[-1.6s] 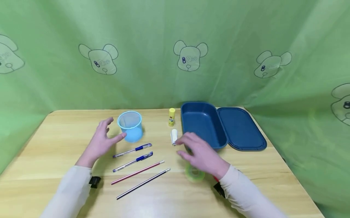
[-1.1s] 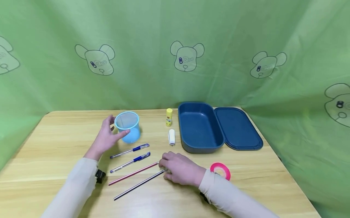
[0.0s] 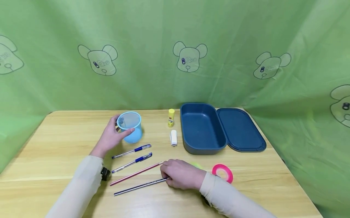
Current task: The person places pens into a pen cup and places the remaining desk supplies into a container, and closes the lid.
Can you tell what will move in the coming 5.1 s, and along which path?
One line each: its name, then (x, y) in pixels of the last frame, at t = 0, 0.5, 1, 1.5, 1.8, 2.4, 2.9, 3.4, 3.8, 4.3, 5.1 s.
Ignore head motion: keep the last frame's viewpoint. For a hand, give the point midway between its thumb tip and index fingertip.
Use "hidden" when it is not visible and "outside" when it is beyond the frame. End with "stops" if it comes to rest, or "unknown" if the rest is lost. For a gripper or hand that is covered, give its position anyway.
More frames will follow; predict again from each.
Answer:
black pencil: (143, 186) (147, 183) (154, 167) (154, 143) (156, 122) (151, 107) (148, 110) (142, 116) (139, 118) stops
right hand: (175, 178) (174, 170) (174, 151) (173, 128) (177, 107) (172, 94) (167, 97) (158, 101) (156, 104) (158, 106) (169, 116)

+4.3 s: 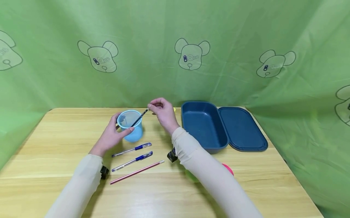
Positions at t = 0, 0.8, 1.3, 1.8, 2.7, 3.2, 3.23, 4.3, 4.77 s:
red pencil: (137, 173) (137, 173) (137, 173) (137, 173) (140, 168) (143, 162) (143, 162) (161, 144) (161, 125)
right hand: (159, 104) (170, 115) (173, 147) (171, 159) (173, 161) (173, 151) (173, 150) (179, 124) (183, 107)

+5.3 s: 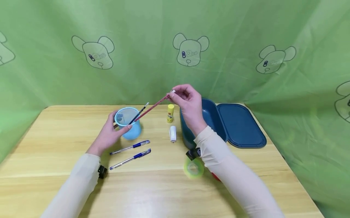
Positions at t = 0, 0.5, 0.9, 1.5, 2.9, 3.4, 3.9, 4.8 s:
red pencil: (154, 107) (146, 111) (141, 114) (138, 116) stops
right hand: (180, 93) (169, 98) (164, 101) (161, 105) (156, 140) (153, 149) (155, 154) (158, 151)

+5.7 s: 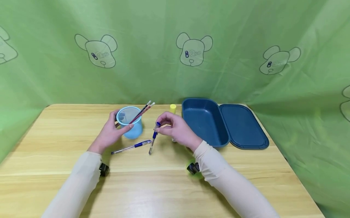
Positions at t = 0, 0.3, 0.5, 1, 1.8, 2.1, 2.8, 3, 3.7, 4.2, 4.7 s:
clear pen with blue grip: (154, 139) (154, 135) (154, 133) (153, 120) (149, 107) (147, 111) (141, 116) (138, 117) (139, 121) stops
right hand: (165, 126) (166, 122) (166, 119) (168, 108) (170, 99) (168, 103) (162, 108) (161, 108) (159, 116) (156, 131) (156, 140)

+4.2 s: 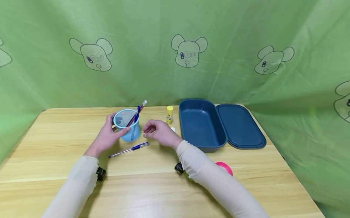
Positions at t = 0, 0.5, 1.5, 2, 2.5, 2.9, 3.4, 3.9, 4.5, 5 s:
clear pen with blue grip: (129, 150) (129, 150) (131, 157) (131, 156) (137, 146) (141, 139) (147, 131) (148, 118) (144, 110) (141, 117)
right hand: (153, 132) (153, 142) (156, 152) (155, 150) (153, 136) (156, 124) (160, 116) (164, 103) (165, 98) (160, 106)

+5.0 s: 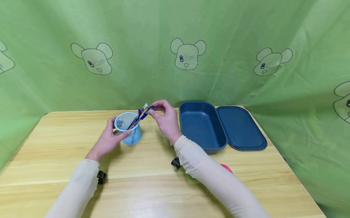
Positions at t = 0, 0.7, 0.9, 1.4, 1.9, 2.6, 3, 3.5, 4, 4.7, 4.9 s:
clear pen with blue grip: (141, 119) (134, 128) stops
right hand: (160, 108) (155, 113) (157, 114) (164, 113) (189, 113) (222, 115) (227, 117) (229, 119) (229, 120) stops

